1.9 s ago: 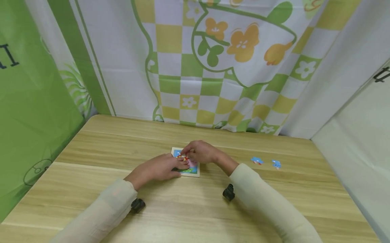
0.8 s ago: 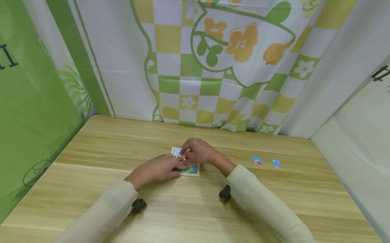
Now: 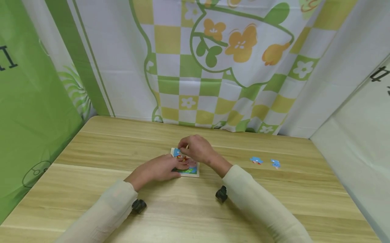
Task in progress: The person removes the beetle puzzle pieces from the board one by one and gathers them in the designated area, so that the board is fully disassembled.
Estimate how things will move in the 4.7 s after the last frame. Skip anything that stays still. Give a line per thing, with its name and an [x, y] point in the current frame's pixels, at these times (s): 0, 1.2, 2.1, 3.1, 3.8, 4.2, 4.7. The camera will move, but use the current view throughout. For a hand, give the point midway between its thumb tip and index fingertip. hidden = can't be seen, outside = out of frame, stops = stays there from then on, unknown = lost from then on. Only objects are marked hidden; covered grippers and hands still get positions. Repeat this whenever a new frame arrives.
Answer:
blue corner puzzle piece: [178, 153] [207, 150] [235, 155] stops
right hand: [183, 149] [212, 145] [240, 151] [241, 152] [236, 151] [223, 153] [206, 157]

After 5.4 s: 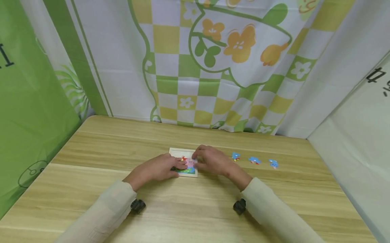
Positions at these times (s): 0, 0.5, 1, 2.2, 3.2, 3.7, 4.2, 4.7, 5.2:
pink puzzle piece: [191, 163] [190, 162] [190, 162] [190, 161] [195, 160] [214, 162] [233, 166] [253, 174] [266, 177]
right hand: [196, 162] [196, 162] [196, 162] [197, 157] [203, 155] [220, 158] [239, 162] [258, 169] [271, 173]

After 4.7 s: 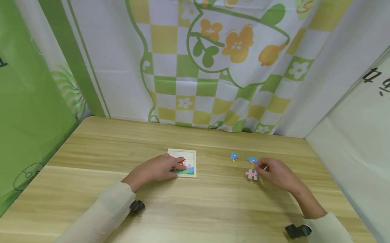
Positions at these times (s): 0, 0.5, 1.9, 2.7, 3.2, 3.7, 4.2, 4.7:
pink puzzle piece: [252, 174] [265, 177] [273, 178] stops
right hand: [257, 169] [269, 172] [275, 173] [239, 166] [215, 159] [196, 157] [190, 159] [189, 158]

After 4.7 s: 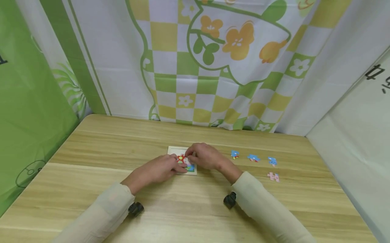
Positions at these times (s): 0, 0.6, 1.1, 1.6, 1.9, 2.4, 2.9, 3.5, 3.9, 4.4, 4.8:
red and yellow puzzle piece: [181, 159] [181, 158] [181, 157] [183, 156] [185, 155] [194, 155] [205, 158] [223, 163] [238, 168] [248, 170] [254, 171]
right hand: [189, 156] [189, 154] [189, 154] [191, 152] [193, 151] [201, 151] [211, 154] [230, 160] [244, 163] [254, 165] [259, 166]

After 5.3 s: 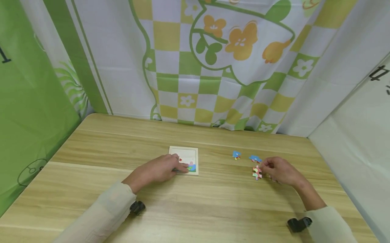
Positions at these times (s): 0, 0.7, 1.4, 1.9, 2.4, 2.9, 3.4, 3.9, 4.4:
right hand: [262, 168] [261, 169] [260, 165] [240, 163] [210, 156] [190, 155] [185, 155] stops

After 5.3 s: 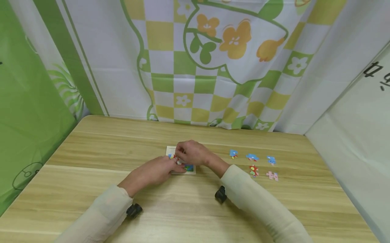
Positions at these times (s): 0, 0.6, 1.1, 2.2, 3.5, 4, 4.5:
blue and red puzzle piece: [174, 157] [174, 157] [175, 152] [200, 158] [233, 165] stops
right hand: [179, 154] [179, 154] [182, 147] [207, 153] [238, 160] stops

